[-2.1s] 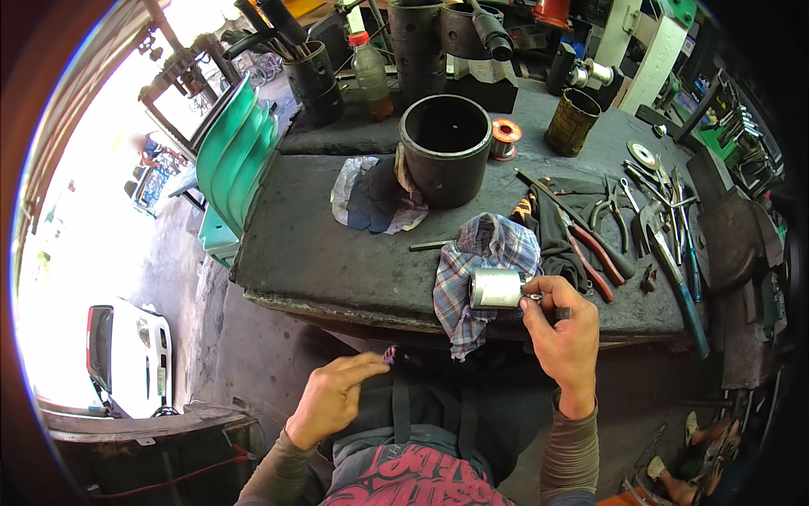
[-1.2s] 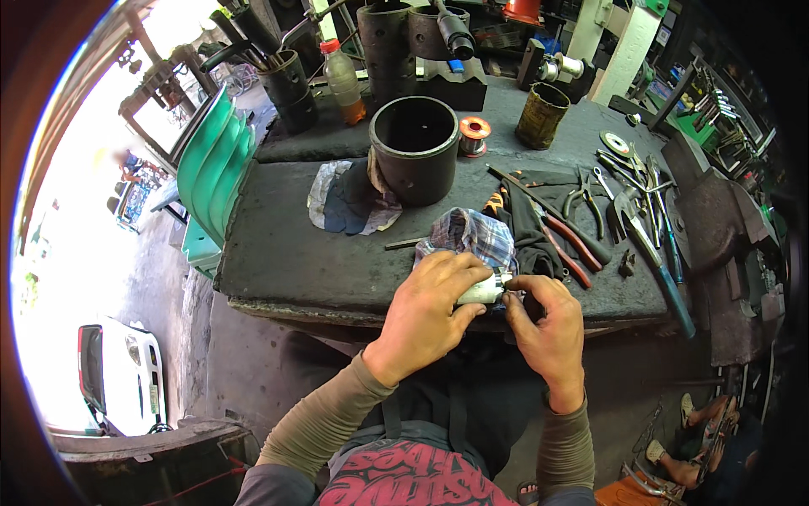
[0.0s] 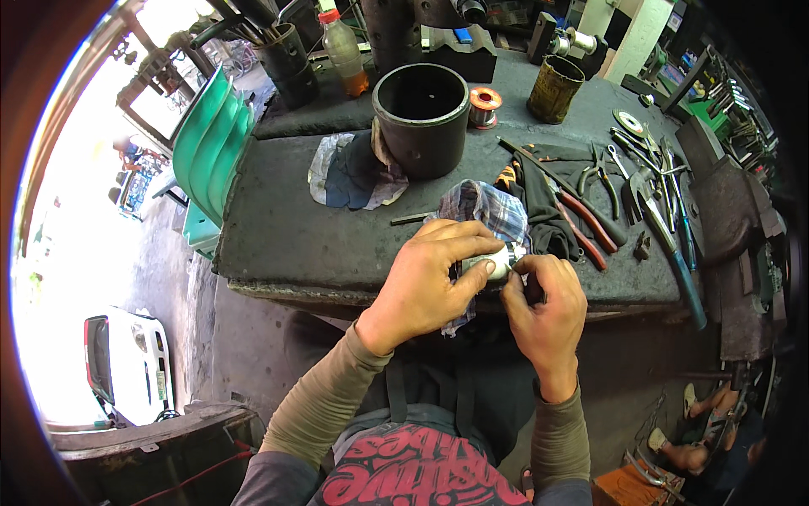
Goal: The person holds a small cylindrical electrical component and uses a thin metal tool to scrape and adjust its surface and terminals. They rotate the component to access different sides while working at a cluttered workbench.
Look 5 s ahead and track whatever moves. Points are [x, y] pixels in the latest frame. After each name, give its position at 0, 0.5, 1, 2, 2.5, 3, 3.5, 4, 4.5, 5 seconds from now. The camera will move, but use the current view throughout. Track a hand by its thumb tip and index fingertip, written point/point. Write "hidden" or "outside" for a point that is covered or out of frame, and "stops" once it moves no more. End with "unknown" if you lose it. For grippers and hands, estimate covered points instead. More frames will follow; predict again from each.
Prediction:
silver cylindrical solenoid: [490, 264] [486, 265] [488, 262] [486, 258] stops
white sticker strip: hidden hidden [509, 270] [500, 280] [488, 285] [478, 292] [480, 338] [604, 286] [625, 288] [629, 289]
left hand: [486, 269]/[495, 243] [487, 270]/[496, 244] [487, 269]/[495, 244] [485, 260]/[492, 238] [488, 256]/[486, 234] [490, 253]/[485, 230] [475, 237]/[470, 224] [447, 268]/[449, 251] [436, 275]/[437, 258] [471, 287]/[515, 222]
right hand: [512, 278]/[520, 271] [509, 278]/[520, 274] [508, 281]/[519, 277] [505, 296]/[512, 290] [488, 304]/[496, 299] [471, 313]/[481, 306] [491, 355]/[499, 349] [602, 294]/[610, 300] [626, 289]/[637, 297] [692, 303]/[684, 283]

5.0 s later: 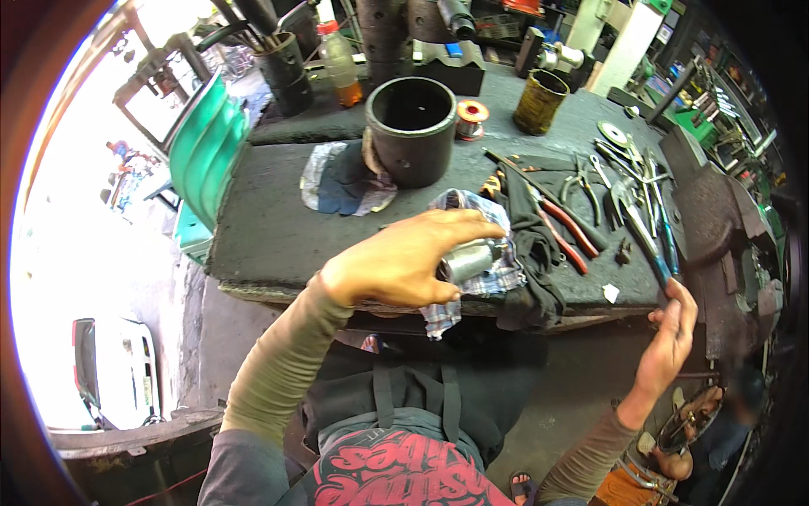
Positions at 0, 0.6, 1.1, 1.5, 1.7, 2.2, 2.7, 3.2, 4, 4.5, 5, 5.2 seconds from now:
thin metal scraping blade: hidden [528, 300] [510, 290] [493, 285] [492, 282] [487, 277] stops
left hand: [456, 290]/[498, 228] [458, 292]/[475, 244] stops
right hand: [674, 303]/[666, 284] [513, 299]/[522, 286] [493, 292]/[502, 278] [482, 291]/[490, 272] [484, 291]/[489, 267] [481, 287]/[487, 267] [475, 283]/[487, 266] stops

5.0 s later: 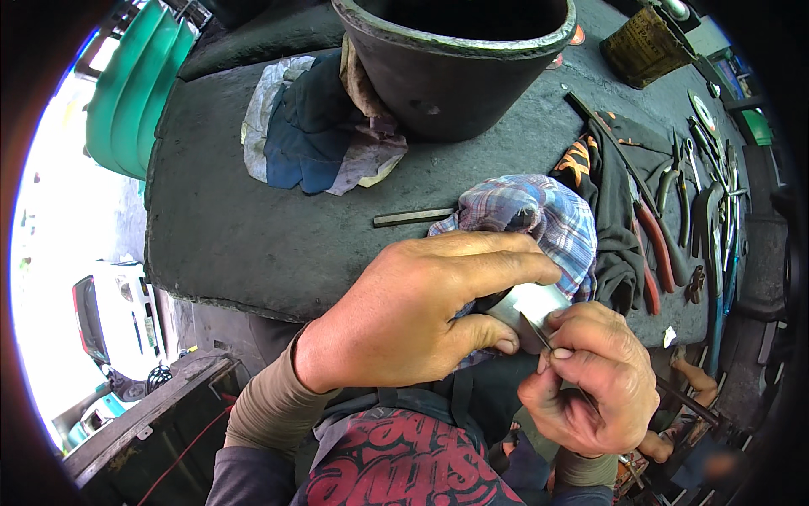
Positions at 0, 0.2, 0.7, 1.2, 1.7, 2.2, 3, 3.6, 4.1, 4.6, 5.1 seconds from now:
thin metal scraping blade: [551, 349] [551, 349] [561, 356] [563, 361] [575, 364] [566, 351] [562, 345] [565, 346] [566, 344] [567, 342] [564, 335]
right hand: [528, 345]/[563, 350] [531, 346]/[564, 350] [537, 356]/[570, 359] [542, 362]/[575, 364] [558, 357]/[579, 358] [550, 347]/[572, 350] [544, 341]/[569, 345] [545, 341]/[571, 344] [548, 341]/[572, 341] [549, 341]/[571, 337] [548, 336]/[569, 330]

